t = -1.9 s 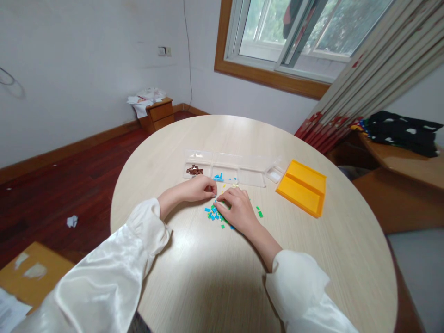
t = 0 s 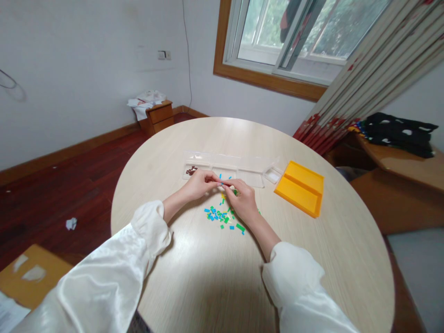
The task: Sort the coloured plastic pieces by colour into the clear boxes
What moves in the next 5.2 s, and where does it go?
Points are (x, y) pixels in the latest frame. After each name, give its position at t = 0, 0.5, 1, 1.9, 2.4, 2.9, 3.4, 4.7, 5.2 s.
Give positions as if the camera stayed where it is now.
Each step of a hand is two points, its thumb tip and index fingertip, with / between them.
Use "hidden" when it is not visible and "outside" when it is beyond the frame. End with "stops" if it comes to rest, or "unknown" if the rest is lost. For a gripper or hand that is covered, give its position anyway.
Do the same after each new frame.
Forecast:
small blue plastic piece: (222, 183) (216, 180) (216, 175) hidden hidden hidden hidden hidden hidden
small blue plastic piece: hidden hidden hidden hidden hidden hidden (225, 212) (231, 200) (230, 198)
left hand: (220, 186)/(221, 186) (214, 180)/(216, 181) (213, 175)/(216, 176) (214, 186)/(216, 189) (216, 188)/(216, 189) (222, 195)/(221, 198) (220, 196)/(218, 200) (211, 208)/(212, 211) (212, 209)/(214, 212)
right hand: (224, 186)/(219, 184) (225, 189)/(221, 190) (220, 204)/(218, 207) (236, 184)/(232, 184) (238, 182)/(233, 179) (234, 208)/(229, 210) (228, 213)/(224, 215) (234, 202)/(230, 204) (233, 201)/(227, 201)

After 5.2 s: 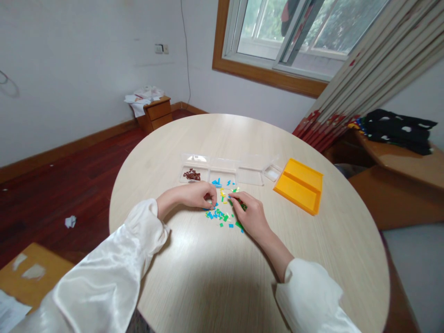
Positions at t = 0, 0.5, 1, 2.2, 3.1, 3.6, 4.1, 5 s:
small blue plastic piece: (216, 204) (221, 191) (217, 176) hidden hidden hidden hidden hidden
small blue plastic piece: hidden hidden hidden hidden (223, 203) (226, 197) (228, 195) (218, 180)
left hand: (212, 207)/(213, 210) (219, 193)/(220, 195) (214, 176)/(218, 177) (223, 188)/(225, 189) (218, 182)/(215, 186) (227, 196)/(225, 198) (228, 197)/(228, 196) (218, 181)/(218, 179)
right hand: (233, 199)/(226, 199) (235, 197)/(231, 189) (234, 198)/(230, 198) (232, 197)/(229, 195) (225, 204)/(222, 207) (229, 199)/(226, 202) (231, 195)/(228, 198) (213, 213)/(206, 208)

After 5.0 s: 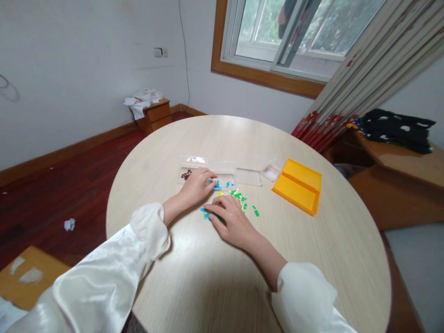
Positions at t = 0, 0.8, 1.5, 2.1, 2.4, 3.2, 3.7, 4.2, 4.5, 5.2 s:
small blue flat brick: (203, 210) (203, 213) (215, 203) (227, 192) (226, 195) (215, 182) hidden hidden hidden hidden
left hand: (216, 182)/(216, 181) (215, 180)/(215, 182) (219, 185)/(220, 187) (227, 195)/(229, 193) (226, 196)/(226, 196) (215, 183)/(213, 182) (216, 182)/(213, 180) (215, 176)/(214, 178) (220, 164)/(221, 169) (220, 182)/(221, 184)
right hand: (211, 215)/(204, 209) (200, 219)/(199, 221) (218, 205)/(214, 209) (230, 195)/(233, 191) (230, 194)/(232, 191) (235, 197)/(228, 194) (233, 202)/(226, 204) (241, 179)/(237, 183) (234, 196)/(231, 198) (227, 220)/(228, 222)

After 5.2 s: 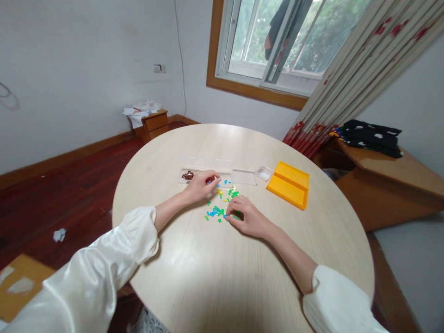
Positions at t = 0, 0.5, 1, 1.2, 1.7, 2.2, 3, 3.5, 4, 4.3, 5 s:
small blue square piece: (226, 216) (226, 195) (217, 181) hidden hidden hidden hidden hidden hidden hidden hidden
small blue plastic piece: hidden hidden hidden hidden (219, 209) (220, 208) (221, 201) (222, 201) (227, 197) (228, 197) (213, 182)
left hand: (220, 181)/(220, 183) (227, 197)/(228, 198) (214, 182)/(217, 182) (211, 181)/(214, 180) (212, 182)/(214, 181) (213, 182)/(216, 181) (215, 182)/(218, 182) (216, 183)/(218, 183) (228, 200)/(227, 197) (229, 199)/(228, 200) (213, 184)/(214, 184)
right hand: (227, 215)/(228, 217) (229, 197)/(226, 196) (225, 205)/(220, 205) (225, 208)/(218, 206) (225, 210)/(218, 212) (227, 209)/(219, 210) (228, 205)/(219, 204) (227, 204)/(222, 203) (229, 198)/(227, 197) (230, 196)/(229, 196) (238, 229)/(237, 224)

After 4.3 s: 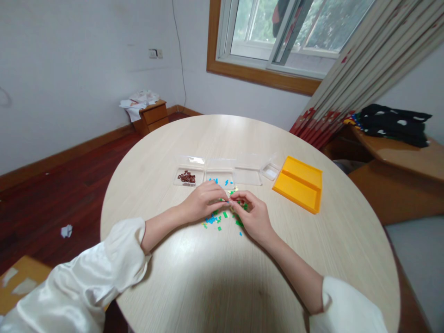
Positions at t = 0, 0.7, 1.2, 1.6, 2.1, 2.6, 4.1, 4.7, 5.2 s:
tiny blue plastic piece: (241, 234) (241, 234) (235, 219) (235, 198) (231, 199) (223, 186) hidden hidden hidden
small blue plastic piece: (229, 202) (212, 183) hidden hidden hidden hidden hidden hidden hidden
small blue plastic piece: hidden hidden hidden hidden hidden hidden (218, 218) (226, 201) (228, 200)
left hand: (230, 205)/(228, 205) (212, 185)/(213, 186) (215, 186)/(216, 186) (224, 192)/(224, 192) (232, 202)/(231, 202) (222, 187)/(222, 190) (221, 184)/(221, 186) (227, 201)/(229, 202) (229, 203)/(231, 202)
right hand: (230, 201)/(230, 200) (240, 237)/(239, 232) (235, 220)/(234, 221) (235, 199)/(233, 200) (230, 200)/(230, 200) (229, 204)/(226, 205) (219, 217)/(220, 220) (229, 205)/(229, 208) (230, 202)/(229, 205)

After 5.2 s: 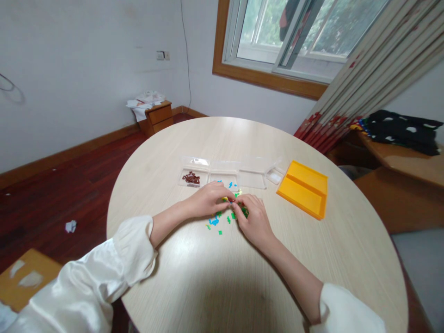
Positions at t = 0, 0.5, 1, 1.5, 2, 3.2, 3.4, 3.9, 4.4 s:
small blue plastic piece: (232, 203) (219, 184) hidden hidden hidden hidden hidden hidden hidden
small blue plastic piece: hidden (217, 221) (217, 221) (217, 220) (219, 219) (233, 201) stops
left hand: (232, 205)/(235, 204) (220, 187)/(222, 189) (221, 187)/(220, 188) (221, 188)/(220, 188) (222, 188)/(221, 189) (231, 201)/(230, 202) (231, 201)/(230, 202) (232, 202)/(231, 203) (232, 201)/(233, 201)
right hand: (234, 204)/(233, 207) (221, 220)/(219, 220) (218, 223)/(216, 223) (217, 222)/(217, 222) (221, 218)/(220, 220) (236, 202)/(233, 202) (238, 201)/(235, 201) stops

